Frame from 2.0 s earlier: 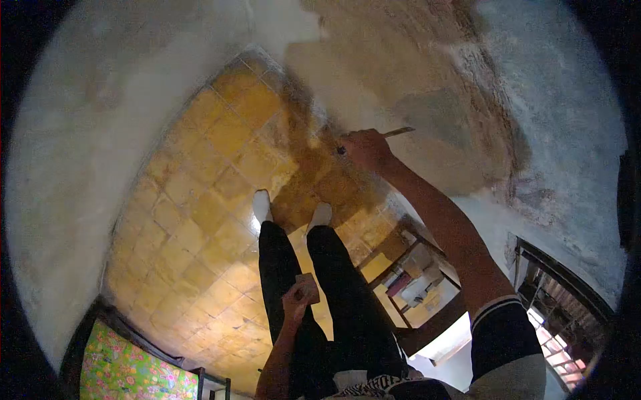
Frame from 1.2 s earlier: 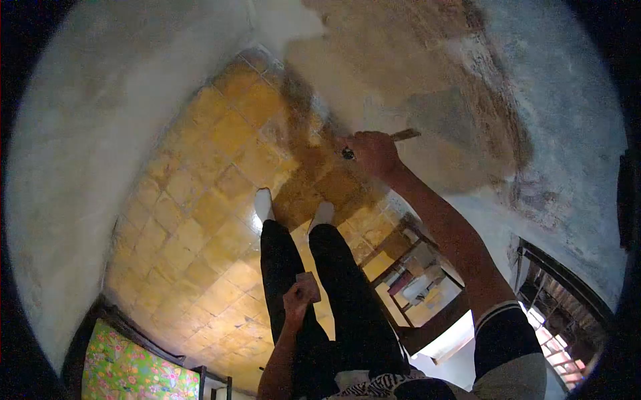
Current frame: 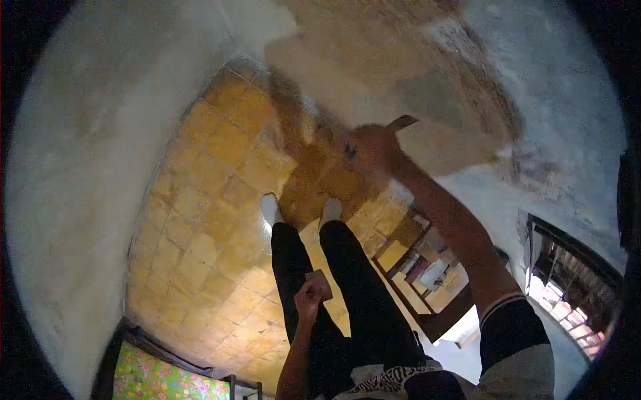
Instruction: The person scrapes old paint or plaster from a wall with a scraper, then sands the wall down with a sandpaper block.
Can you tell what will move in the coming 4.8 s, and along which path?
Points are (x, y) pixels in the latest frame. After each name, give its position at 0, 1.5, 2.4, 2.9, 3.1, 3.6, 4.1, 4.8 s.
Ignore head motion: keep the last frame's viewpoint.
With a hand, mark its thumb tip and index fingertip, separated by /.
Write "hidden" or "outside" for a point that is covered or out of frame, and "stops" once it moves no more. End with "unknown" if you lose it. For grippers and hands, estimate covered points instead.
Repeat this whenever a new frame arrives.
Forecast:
metal scraper with dark handle: (385, 133) (380, 389) outside outside outside outside outside outside
sandpaper block: (319, 286) hidden (449, 393) (437, 392) outside outside outside outside
left hand: (321, 293)/(317, 288) (410, 371)/(418, 362) (448, 395)/(450, 392) (437, 393)/(438, 390) outside/(436, 399) outside/(437, 399) outside outside
right hand: (359, 152)/(349, 140) (375, 395)/(372, 393) outside outside outside outside outside outside

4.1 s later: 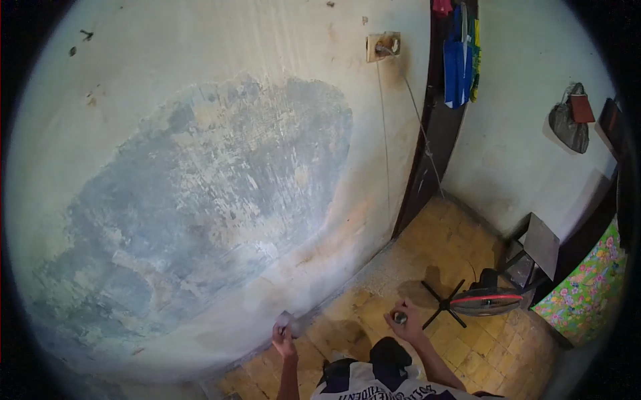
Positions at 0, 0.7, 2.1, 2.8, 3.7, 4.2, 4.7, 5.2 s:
metal scraper with dark handle: (400, 317) (336, 211) (362, 269) (382, 239) (362, 234) (331, 221) (332, 216) (339, 215)
sandpaper block: (288, 325) (268, 332) (273, 236) (343, 162) (279, 154) stops
left hand: (290, 329)/(284, 324) (268, 333)/(256, 335) (280, 242)/(282, 238) (346, 176)/(351, 163) (292, 173)/(297, 156) (294, 175)/(292, 153) (295, 177)/(293, 155) (285, 174)/(290, 157)
right hand: (385, 321)/(392, 315) (338, 241)/(341, 231) (365, 273)/(367, 263) (393, 238)/(403, 239) (370, 235)/(367, 243) (335, 219)/(331, 228) (335, 217)/(329, 227) (341, 213)/(337, 222)

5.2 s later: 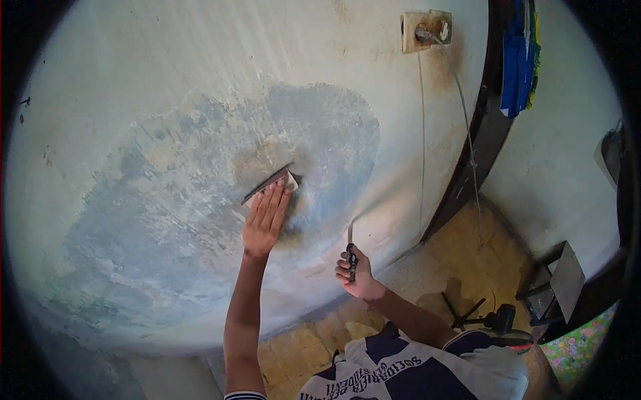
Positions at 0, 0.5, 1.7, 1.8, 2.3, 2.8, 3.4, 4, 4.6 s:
metal scraper with dark handle: (351, 248) (367, 270) (375, 270) (386, 268) (386, 282) (368, 276) (353, 234) (350, 235) (352, 243)
sandpaper block: (272, 188) (305, 269) (322, 355) (323, 347) (318, 348) (301, 344) (314, 347) stops
left hand: (279, 208)/(285, 188) (306, 279)/(308, 273) (322, 359)/(306, 367) (323, 352)/(305, 359) (318, 351)/(298, 350) (302, 349)/(296, 346) (316, 352)/(308, 351) stops
right hand: (354, 245)/(347, 257) (374, 285)/(376, 273) (370, 245)/(367, 246) (376, 253)/(376, 249) (377, 287)/(377, 281) (360, 283)/(362, 272) (354, 275)/(355, 268) (338, 262)/(339, 259) (342, 275)/(350, 269)

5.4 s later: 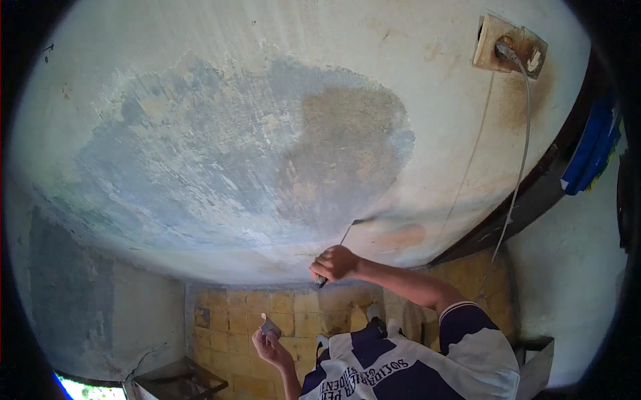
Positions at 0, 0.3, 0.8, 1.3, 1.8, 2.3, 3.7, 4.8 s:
metal scraper with dark handle: (339, 250) (338, 287) (389, 259) (369, 227) (385, 221) (390, 214) (375, 211) (393, 202)
sandpaper block: (270, 328) (268, 327) (256, 325) (246, 327) (246, 328) (262, 319) (315, 139) (306, 137)
left hand: (270, 333)/(264, 329) (266, 333)/(261, 328) (253, 330)/(249, 326) (243, 333)/(241, 329) (245, 335)/(241, 329) (259, 324)/(257, 318) (328, 170)/(344, 147) (328, 164)/(328, 136)
right hand: (318, 274)/(320, 269) (318, 302)/(324, 291) (369, 279)/(379, 271) (356, 232)/(352, 241) (380, 218)/(368, 232) (378, 216)/(370, 229) (369, 219)/(359, 233) (390, 209)/(375, 221)

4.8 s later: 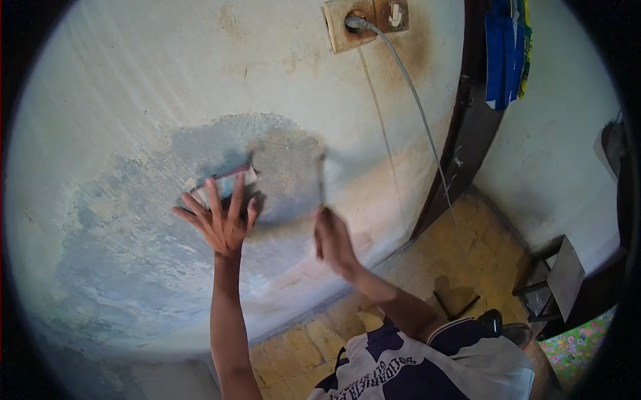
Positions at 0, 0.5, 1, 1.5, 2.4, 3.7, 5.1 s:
metal scraper with dark handle: (324, 203) (328, 204) (330, 204) (323, 214) (330, 208) (328, 216) (305, 258)
sandpaper block: (224, 184) (222, 179) (223, 179) (224, 180) (228, 199) (210, 234) (218, 238)
left hand: (253, 197)/(240, 175) (256, 199)/(220, 174) (256, 200)/(222, 174) (255, 200)/(222, 173) (243, 219)/(230, 194) (230, 247)/(211, 231) (234, 246)/(218, 230)
right hand: (321, 210)/(317, 226) (322, 216)/(320, 233) (320, 208)/(321, 224) (314, 223)/(315, 237) (322, 211)/(323, 228) (322, 224)/(321, 236) (304, 263)/(313, 242)

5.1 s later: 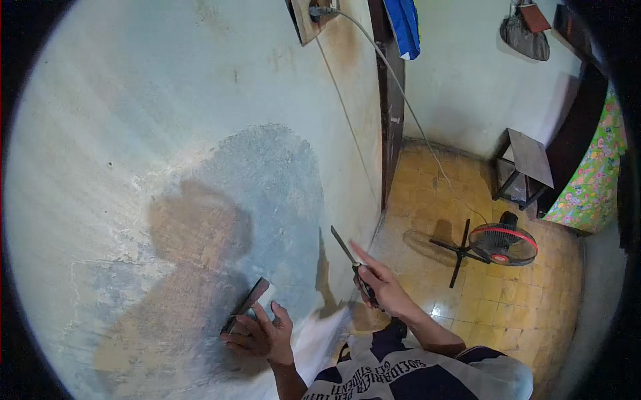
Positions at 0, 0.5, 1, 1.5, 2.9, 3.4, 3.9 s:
metal scraper with dark handle: (355, 264) (350, 235) (346, 243) (359, 251) (372, 248) (392, 249) (348, 237)
left hand: (270, 304)/(247, 298) (273, 306)/(253, 296) (273, 304)/(254, 293) (271, 303)/(254, 292) (270, 313)/(255, 303) stops
right hand: (359, 268)/(350, 246) (353, 240)/(343, 226) (348, 242)/(337, 226) (361, 250)/(350, 237) (387, 268)/(379, 240) (380, 266)/(384, 252) (381, 285)/(366, 265)

